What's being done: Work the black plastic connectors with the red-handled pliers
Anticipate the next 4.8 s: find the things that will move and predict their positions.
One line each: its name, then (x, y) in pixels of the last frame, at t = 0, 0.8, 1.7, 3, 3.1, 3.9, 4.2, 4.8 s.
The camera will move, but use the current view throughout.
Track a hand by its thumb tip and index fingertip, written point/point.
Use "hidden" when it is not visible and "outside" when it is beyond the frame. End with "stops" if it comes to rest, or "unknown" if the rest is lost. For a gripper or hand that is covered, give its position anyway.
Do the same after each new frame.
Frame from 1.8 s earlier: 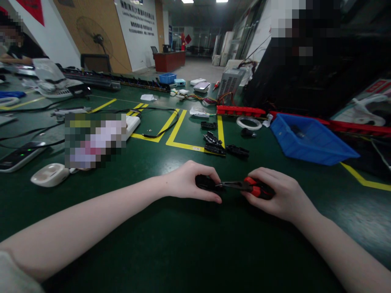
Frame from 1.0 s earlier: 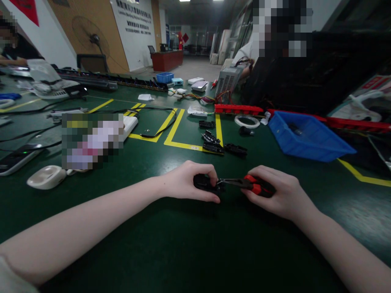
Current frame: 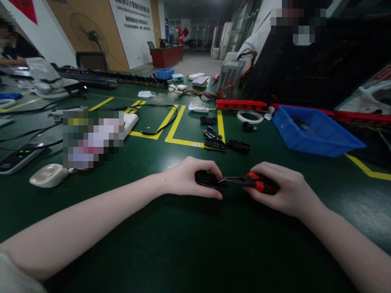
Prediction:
red-handled needle-nose pliers: (251, 181) (252, 182) (246, 182) (248, 183) (249, 183) (249, 182) (253, 175) (253, 173)
left hand: (221, 200)/(220, 183) (221, 202)/(223, 188) (221, 185)/(225, 186) (218, 198)/(222, 185) (218, 198)/(221, 185) (218, 194)/(224, 178) stops
right hand: (248, 185)/(249, 179) (248, 186)/(249, 179) (244, 186)/(246, 178) (251, 182)/(251, 178) (251, 182)/(251, 178) (247, 186)/(253, 174) (251, 178)/(259, 169) (252, 174)/(256, 167)

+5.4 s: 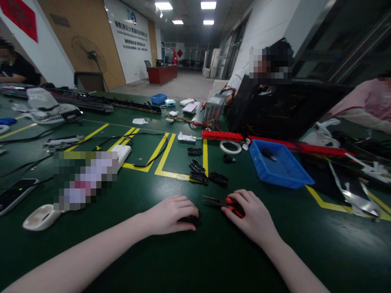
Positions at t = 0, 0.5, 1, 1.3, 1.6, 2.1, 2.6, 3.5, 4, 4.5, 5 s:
red-handled needle-nose pliers: (225, 204) (226, 201) (224, 206) (226, 210) (239, 215) (229, 224) (228, 226) (234, 222) (229, 224) (231, 227) (230, 228)
left hand: (195, 231)/(199, 219) (200, 229)/(199, 214) (202, 224)/(200, 212) (201, 225)/(201, 214) (201, 223)/(202, 214) stops
right hand: (225, 206)/(227, 199) (227, 212)/(232, 189) (227, 218)/(234, 205) (229, 223)/(235, 205) (244, 228)/(244, 211) (236, 237)/(237, 216) (234, 240)/(235, 221) (238, 233)/(241, 212) (236, 236)/(237, 213) (236, 240)/(239, 217) (235, 242)/(238, 219)

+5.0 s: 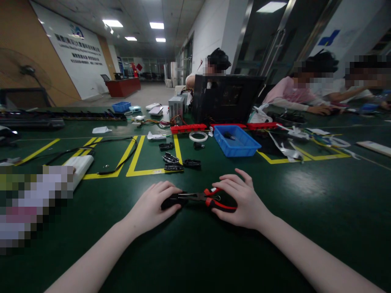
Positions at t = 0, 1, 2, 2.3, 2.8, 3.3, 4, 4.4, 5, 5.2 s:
left hand: (177, 205)/(183, 194) (176, 200)/(182, 195) (181, 212)/(177, 197) (181, 212)/(169, 203) (181, 212)/(170, 205) (179, 210)/(170, 204) stops
right hand: (215, 208)/(213, 188) (214, 207)/(213, 189) (212, 215)/(211, 196) (212, 216)/(210, 196) (214, 216)/(211, 196) (213, 215)/(210, 193) (213, 215)/(212, 195) (212, 215)/(211, 196) (213, 211)/(208, 191) (216, 205)/(207, 187)

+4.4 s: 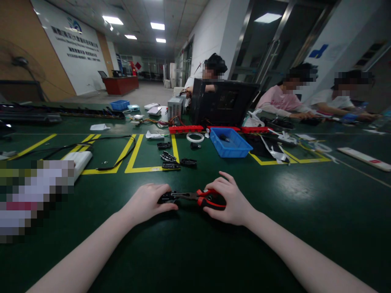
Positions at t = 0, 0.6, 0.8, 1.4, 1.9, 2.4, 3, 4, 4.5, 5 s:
left hand: (177, 205)/(168, 198) (177, 201)/(169, 197) (178, 202)/(169, 198) (178, 205)/(170, 200) (179, 205)/(169, 201) (179, 209)/(172, 197) stops
right hand: (206, 208)/(205, 192) (207, 205)/(203, 187) (210, 200)/(202, 183) (210, 198)/(205, 185) stops

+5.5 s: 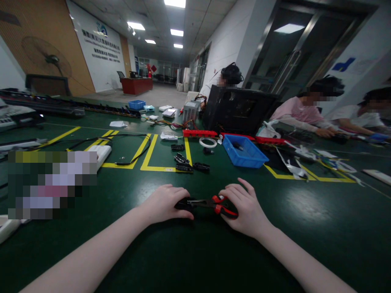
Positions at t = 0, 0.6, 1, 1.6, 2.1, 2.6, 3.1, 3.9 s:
right hand: (222, 208)/(219, 198) (221, 208)/(218, 197) (222, 207)/(218, 197) (222, 206)/(218, 194) (222, 208)/(219, 196) (220, 212)/(216, 193) (216, 215)/(215, 195) (216, 214)/(214, 194)

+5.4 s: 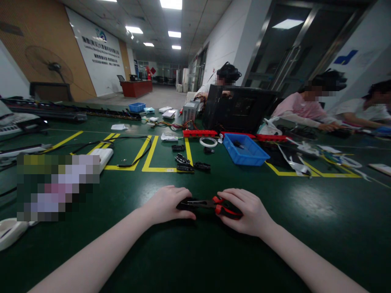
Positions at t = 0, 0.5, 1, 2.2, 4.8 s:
red-handled needle-nose pliers: (218, 205) (220, 199) (218, 201) (217, 201) (219, 193)
left hand: (195, 219)/(189, 201) (196, 212)/(186, 205) (195, 208)/(187, 203) (193, 210)/(195, 193) unknown
right hand: (221, 212)/(218, 195) (223, 205)/(220, 189) (222, 207)/(219, 191) (221, 206)/(217, 192) (222, 200)/(220, 185)

